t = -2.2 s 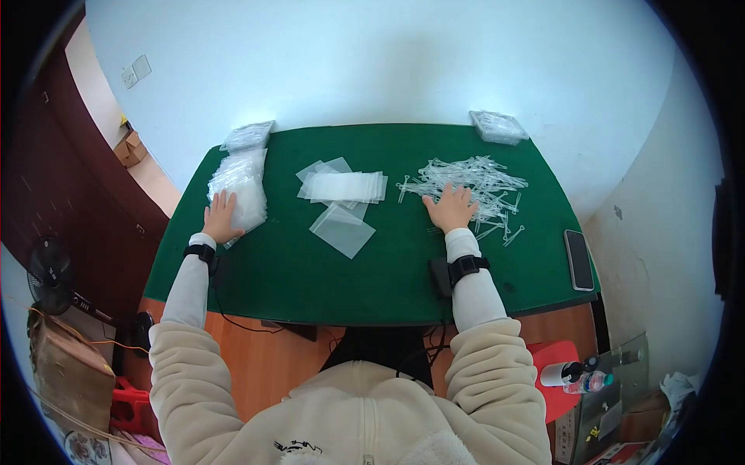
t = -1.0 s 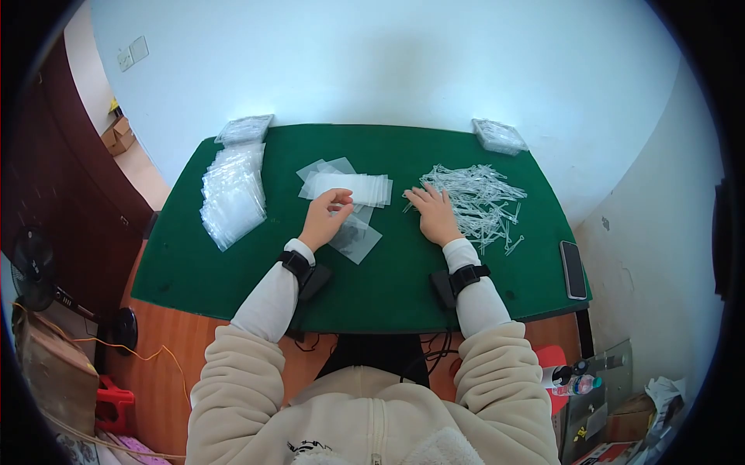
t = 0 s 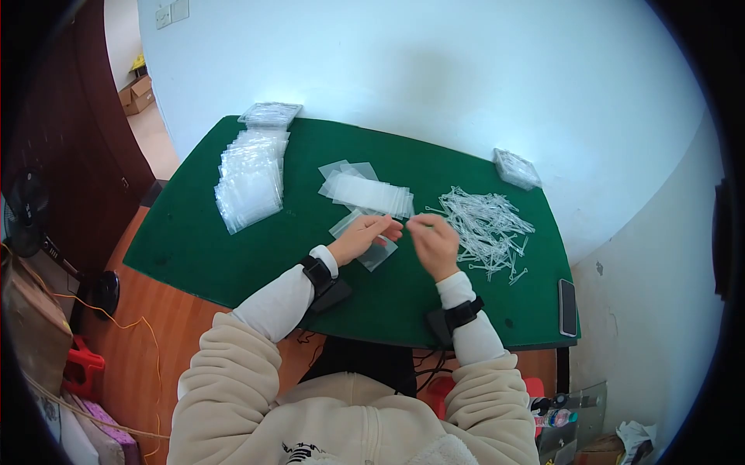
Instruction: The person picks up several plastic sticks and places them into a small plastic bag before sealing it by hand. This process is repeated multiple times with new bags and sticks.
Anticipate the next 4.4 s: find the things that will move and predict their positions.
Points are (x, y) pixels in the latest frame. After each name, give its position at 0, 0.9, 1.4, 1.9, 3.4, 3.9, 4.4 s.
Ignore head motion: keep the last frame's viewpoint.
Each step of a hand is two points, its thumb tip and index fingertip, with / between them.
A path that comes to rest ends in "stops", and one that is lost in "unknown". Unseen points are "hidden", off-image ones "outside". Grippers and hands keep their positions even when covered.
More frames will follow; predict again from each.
bunch of clear plastic sticks: hidden (359, 215) (375, 217) (392, 238) (362, 212) (369, 211) (374, 217)
clear plastic stick: hidden (438, 225) (386, 237) (397, 233) hidden hidden hidden
clear plastic stick: hidden hidden hidden hidden (441, 226) (441, 225) (413, 230)
left hand: (390, 221)/(398, 230) (361, 200)/(372, 199) (376, 209)/(380, 213) (393, 230)/(399, 237) (365, 203)/(374, 209) (369, 205)/(380, 213) (373, 209)/(383, 218)
right hand: (414, 227)/(412, 224) (446, 231)/(445, 228) (398, 242)/(395, 240) (408, 228)/(411, 216) (446, 224)/(445, 220) (442, 229)/(443, 227) (413, 230)/(417, 207)

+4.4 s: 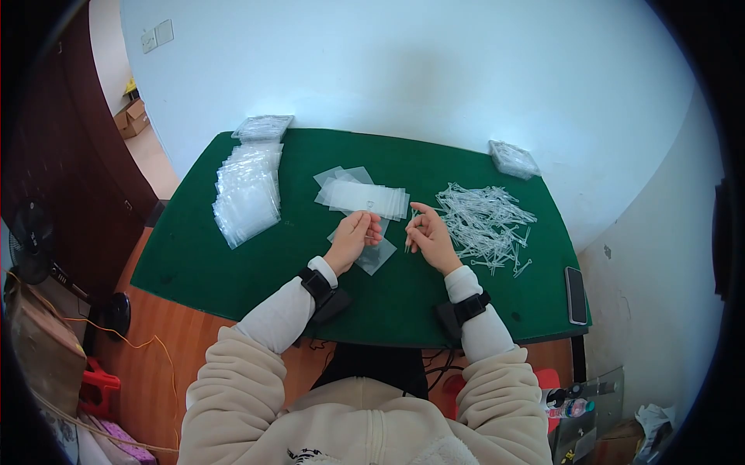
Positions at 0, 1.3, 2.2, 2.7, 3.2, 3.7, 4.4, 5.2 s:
bunch of clear plastic sticks: (369, 221) (389, 238) (373, 220) (372, 220) (373, 220) (376, 226) (385, 236) (390, 237)
clear plastic stick: (410, 230) (393, 233) hidden hidden hidden hidden hidden hidden
clear plastic stick: hidden hidden hidden hidden (430, 221) (390, 244) (399, 232) hidden
left hand: (368, 213)/(379, 221) (390, 236)/(399, 245) (372, 217)/(384, 224) (372, 216)/(382, 223) (373, 217)/(383, 223) (377, 225)/(384, 229) (386, 233)/(396, 241) (391, 237)/(399, 246)
right hand: (409, 231)/(412, 207) (400, 233)/(399, 224) (446, 226)/(444, 223) (443, 218)/(445, 218) (431, 217)/(435, 219) (399, 248)/(398, 244) (410, 226)/(409, 215) (403, 234)/(402, 224)

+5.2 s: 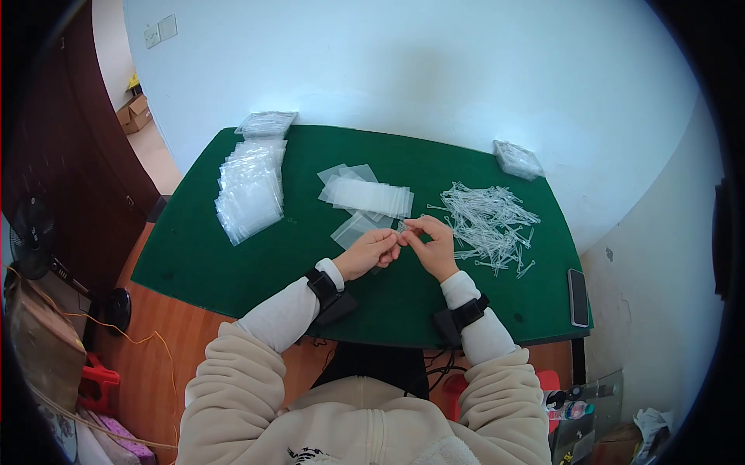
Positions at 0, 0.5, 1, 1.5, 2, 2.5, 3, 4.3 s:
bunch of clear plastic sticks: (395, 236) (385, 225) (379, 219) (379, 218) (380, 219) (371, 212) (394, 237) (361, 205)
clear plastic stick: hidden (432, 222) (433, 223) (434, 230) (436, 230) (405, 237) (404, 233) hidden
left hand: (396, 236)/(404, 245) (386, 224)/(394, 234) (378, 218)/(388, 225) (379, 219)/(389, 225) (379, 219)/(389, 226) (369, 211)/(378, 216) (394, 237)/(402, 248) (364, 206)/(375, 209)
right hand: (407, 233)/(407, 223) (440, 216)/(441, 210) (447, 236)/(447, 236) (447, 236)/(449, 235) (444, 232)/(446, 232) (416, 232)/(416, 230) (409, 233)/(412, 222) (435, 227)/(436, 225)

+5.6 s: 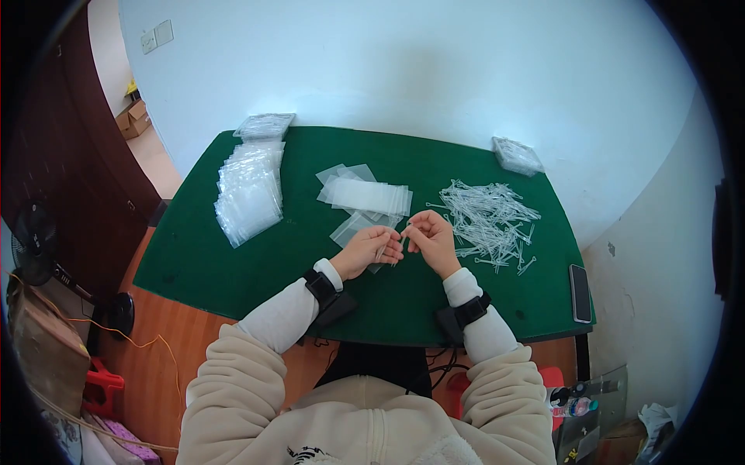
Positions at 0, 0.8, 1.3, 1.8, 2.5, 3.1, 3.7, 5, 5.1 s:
bunch of clear plastic sticks: (388, 236) (394, 236) (387, 227) (386, 224) (378, 218) (387, 230) (394, 234) stops
clear plastic stick: hidden hidden hidden (431, 228) (402, 232) (400, 236) hidden hidden hidden
left hand: (389, 231)/(399, 238) (394, 237)/(404, 243) (387, 230)/(398, 232) (385, 228)/(396, 229) (374, 220)/(385, 221) (386, 232)/(396, 233) (393, 236)/(402, 240) stops
right hand: (408, 230)/(411, 222) (407, 228)/(410, 223) (444, 216)/(452, 208) (445, 230)/(444, 227) (414, 232)/(410, 230) (405, 235)/(410, 227) (410, 228)/(415, 215) stops

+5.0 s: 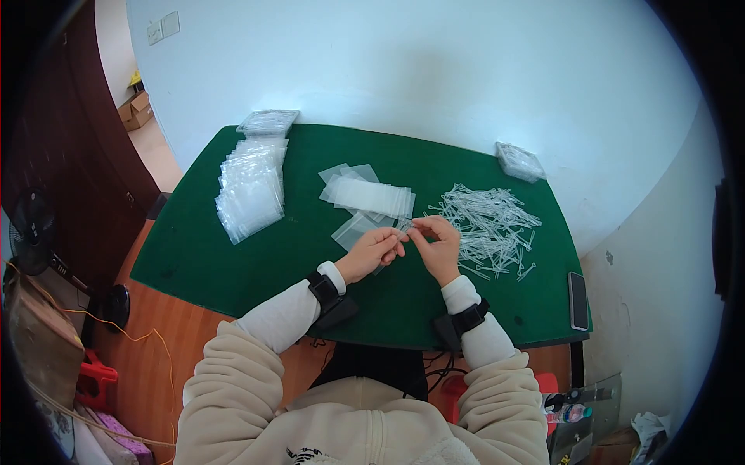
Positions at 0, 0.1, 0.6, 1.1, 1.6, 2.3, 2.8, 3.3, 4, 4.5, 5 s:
bunch of clear plastic sticks: (397, 235) (397, 235) (397, 234) (394, 231) (391, 228) (388, 232) (396, 246) (396, 251) (390, 239) (383, 234) (396, 250)
clear plastic stick: hidden hidden hidden (430, 234) (426, 233) (400, 238) hidden hidden hidden hidden hidden
clear plastic stick: hidden hidden hidden hidden hidden hidden hidden hidden (428, 236) (393, 248) (401, 243)
right hand: (413, 230)/(415, 222) (412, 230)/(414, 222) (412, 231)/(414, 221) (444, 234)/(445, 227) (445, 237)/(444, 238) (409, 240)/(409, 234) (411, 238)/(410, 227) (408, 242)/(404, 233) (440, 236)/(442, 235) (404, 246)/(403, 245) (407, 243)/(410, 230)

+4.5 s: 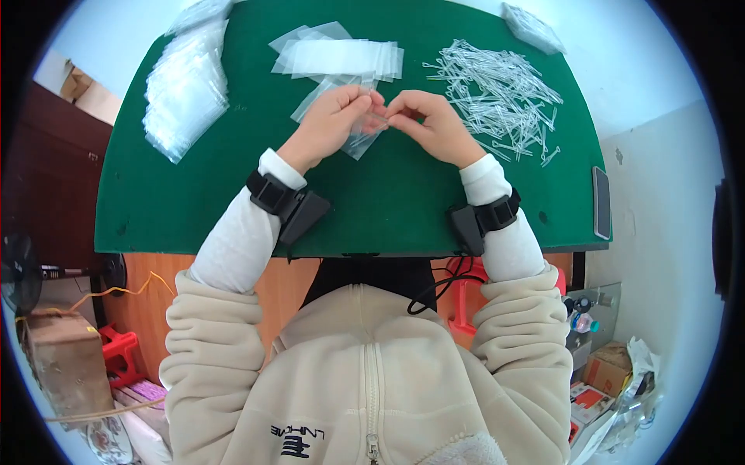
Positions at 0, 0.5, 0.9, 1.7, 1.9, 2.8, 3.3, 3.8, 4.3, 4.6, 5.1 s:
bunch of clear plastic sticks: (363, 102) (384, 123) (389, 115) (385, 114) (387, 116) (389, 115) (387, 111) (389, 114) (392, 112) (390, 116) (387, 119)
left hand: (366, 94)/(380, 101) (390, 123)/(403, 132) (395, 127)/(408, 124) (390, 126)/(405, 128) (391, 128)/(405, 131) (393, 130)/(400, 133) (392, 131)/(395, 134) (393, 128)/(399, 132) (391, 118)/(398, 129) (393, 120)/(398, 143) (390, 109)/(404, 133)
right hand: (396, 117)/(394, 116) (399, 112)/(403, 94) (400, 110)/(403, 94) (404, 114)/(400, 95) (400, 117)/(399, 104) (393, 117)/(388, 99) (392, 113)/(383, 91) (399, 108)/(390, 93) (406, 101)/(402, 93) (399, 112)/(394, 101) (405, 105)/(401, 98)

